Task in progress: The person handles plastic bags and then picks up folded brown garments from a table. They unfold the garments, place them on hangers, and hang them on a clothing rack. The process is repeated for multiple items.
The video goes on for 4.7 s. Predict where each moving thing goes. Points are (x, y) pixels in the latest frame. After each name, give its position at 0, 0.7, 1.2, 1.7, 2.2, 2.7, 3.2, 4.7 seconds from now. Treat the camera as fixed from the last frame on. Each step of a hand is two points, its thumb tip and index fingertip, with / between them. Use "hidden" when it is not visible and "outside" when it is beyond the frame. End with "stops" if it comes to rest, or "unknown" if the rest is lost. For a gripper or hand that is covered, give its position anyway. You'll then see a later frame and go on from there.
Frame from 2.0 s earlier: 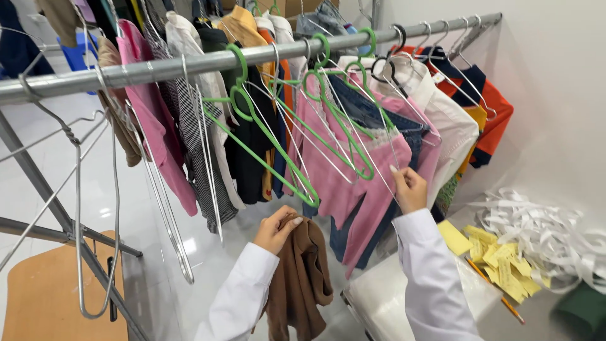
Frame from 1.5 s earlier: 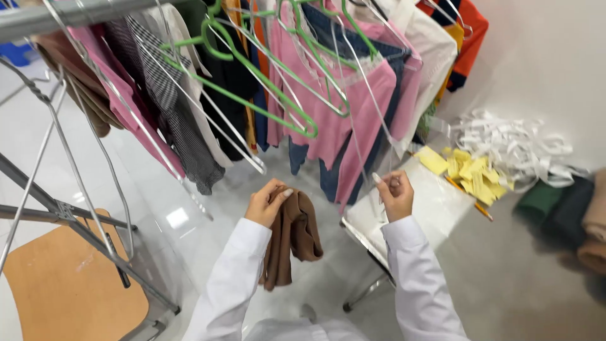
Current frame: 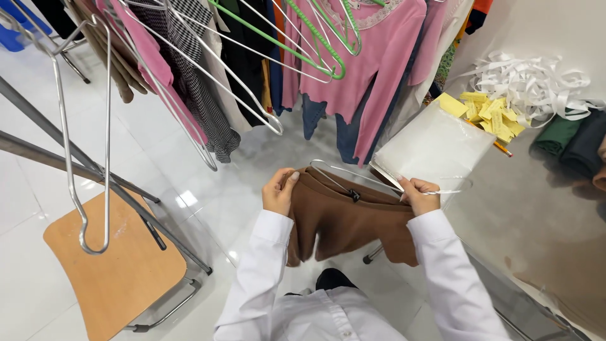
brown T-shirt: (348, 223) (356, 226) (345, 204) (372, 186) (391, 165) (366, 128) (341, 66) (344, 65)
silver wire hanger: (383, 185) (358, 182) (361, 129) (370, 102) (398, 78) (361, 20) outside outside
green plastic hanger: (339, 21) (339, 21) (339, 21) (339, 21) outside (317, 8) (322, 1) (301, 23)
bunch of empty wire and green hangers: (199, 76) (199, 76) (199, 76) (199, 76) (241, 50) (244, 55) (251, 45) (261, 52)
left hand: (296, 172)/(296, 171) (326, 180)/(319, 171) (320, 117)/(314, 115) (347, 57)/(351, 56) (331, 38)/(333, 39) (323, 60)/(330, 62) (321, 56)/(332, 53) (294, 60)/(307, 46)
right hand: (397, 177)/(400, 194) (362, 180)/(361, 175) (421, 171)/(418, 177) (422, 135)/(410, 137) (443, 116)/(429, 121) (403, 57)/(393, 62) (374, 13)/(372, 25) (378, 1)/outside

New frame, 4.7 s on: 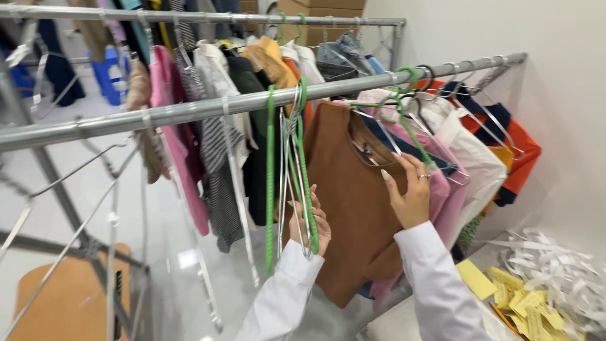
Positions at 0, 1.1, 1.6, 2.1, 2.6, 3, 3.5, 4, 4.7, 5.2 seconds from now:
green plastic hanger: (305, 175) (82, 227) (141, 225) stops
bunch of empty wire and green hangers: (260, 189) (8, 264) (70, 309) stops
left hand: (295, 199)/(312, 188) (77, 284)/(102, 254) (211, 284)/(231, 272) outside outside outside outside outside outside outside
right hand: (382, 175)/(393, 155) (316, 273)/(313, 260) outside outside outside outside outside outside outside outside

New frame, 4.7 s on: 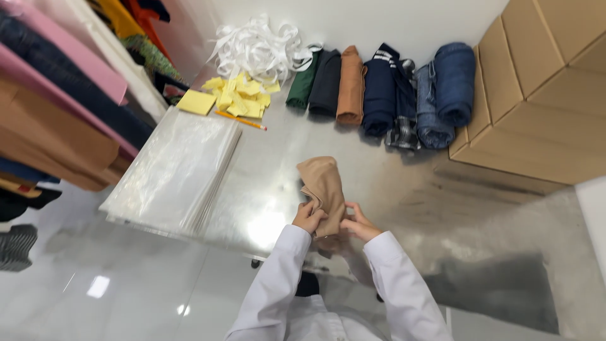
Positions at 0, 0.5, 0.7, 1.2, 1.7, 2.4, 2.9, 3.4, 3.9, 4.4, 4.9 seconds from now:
tan top with pink label: (323, 192) (285, 254) (296, 255) (325, 262) (336, 281) (255, 315) outside outside outside outside outside
left hand: (327, 214)/(324, 208) (324, 289)/(323, 277) (306, 268)/(304, 258) (293, 264)/(272, 237) (277, 259)/(260, 236) (261, 303)/(255, 281) outside/(154, 331) outside/(114, 331) outside outside outside
right hand: (337, 222)/(342, 205) (297, 253)/(326, 234) (317, 260)/(336, 243) (377, 265)/(375, 251) (431, 281)/(447, 282) (266, 332)/(279, 267) outside/(218, 323) outside outside outside (130, 327)/(130, 331)

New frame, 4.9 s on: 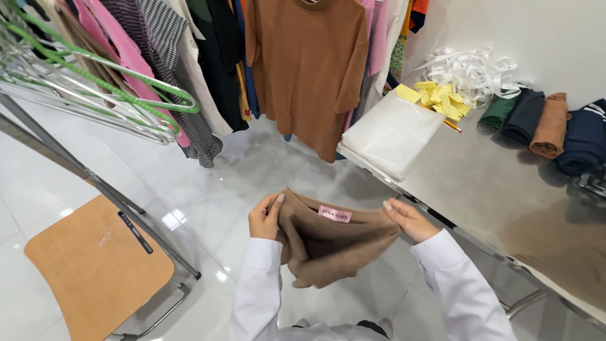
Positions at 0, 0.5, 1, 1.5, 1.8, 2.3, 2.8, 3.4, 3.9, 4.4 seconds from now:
tan top with pink label: (331, 242) (312, 227) (265, 197) (230, 164) (218, 159) (236, 172) (271, 180) (281, 225) (301, 271) (320, 252)
green plastic hanger: (118, 74) (118, 74) (118, 74) (140, 93) (144, 98) (183, 68) (290, 85) (349, 152) (338, 203) (335, 189)
left hand: (282, 197)/(286, 197) (248, 183)/(256, 183) (214, 159)/(223, 160) (206, 135)/(210, 136) (203, 133)/(206, 128) (214, 141)/(217, 139) (228, 139)/(235, 141) (289, 185)/(292, 191) (293, 200)/(299, 207) (297, 185)/(308, 199)
right hand: (387, 206)/(382, 210) (360, 192)/(357, 195) (259, 127)/(253, 118) (169, 92)/(159, 92) (164, 113)/(160, 107) (198, 100)/(199, 94) (316, 122)/(320, 126) (362, 175)/(350, 180) (354, 221)/(347, 238) (383, 191)/(377, 210)

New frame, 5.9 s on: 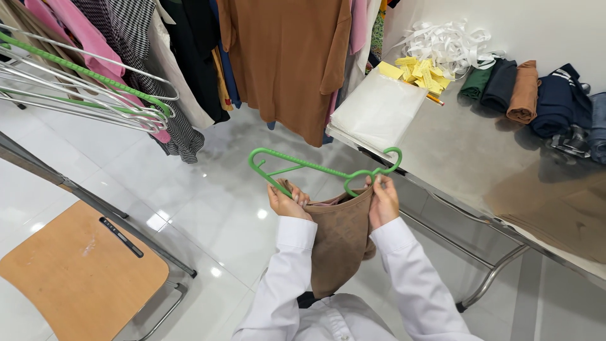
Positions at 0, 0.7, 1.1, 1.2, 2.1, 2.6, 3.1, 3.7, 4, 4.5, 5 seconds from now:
tan top with pink label: (336, 242) (331, 215) (331, 225) (342, 224) (347, 221) (328, 246) (330, 236) (350, 231) (340, 231) (330, 218) (312, 220)
green plastic hanger: (327, 178) (351, 183) (357, 178) (360, 178) (374, 181) (361, 189) (353, 185) (368, 192) (362, 187) (332, 181) (303, 172)
left hand: (273, 185)/(283, 181) (291, 169)/(303, 175) (310, 185)/(305, 180) (315, 198)/(317, 184) (330, 203)/(325, 197) (337, 202)/(330, 203) (322, 188)/(320, 189) (326, 207)/(324, 207) (324, 214)/(314, 186) (294, 190)/(289, 185) (263, 182)/(256, 178)
right hand: (377, 178)/(379, 179) (381, 176)/(377, 180) (395, 164)/(394, 176) (398, 159)/(398, 174) (400, 157)/(400, 171) (372, 175)/(374, 185) (362, 171)/(359, 182) (384, 154)/(386, 173) (365, 162)/(368, 172) (356, 176)/(352, 166) (378, 197)/(377, 189)

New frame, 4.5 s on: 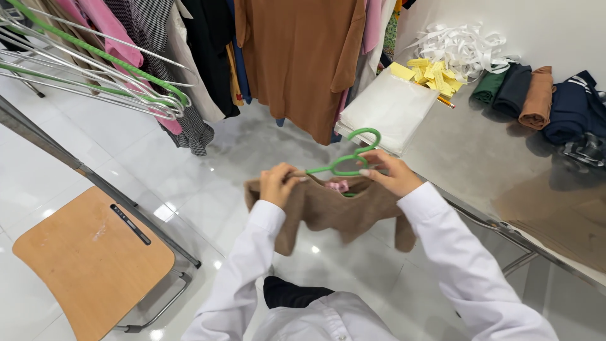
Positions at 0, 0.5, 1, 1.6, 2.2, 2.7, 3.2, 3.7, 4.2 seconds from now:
tan top with pink label: (336, 208) (318, 211) (308, 175) (298, 43) (286, 26) (291, 17) stops
green plastic hanger: (341, 169) (312, 161) (312, 106) outside outside outside hidden hidden hidden
left hand: (302, 180)/(298, 174) (272, 170)/(265, 165) (276, 120)/(263, 111) (279, 25)/(268, 22) (277, 39)/(277, 41) (262, 72)/(265, 74) (338, 115)/(340, 119) (454, 118)/(454, 121) (499, 106)/(498, 112)
right hand: (364, 167)/(361, 158) (384, 191)/(384, 183) (349, 140)/(352, 144) (331, 12)/(334, 19) outside (370, 47)/(376, 38) (471, 164)/(477, 158) (546, 183)/(545, 184) (537, 130)/(529, 132)

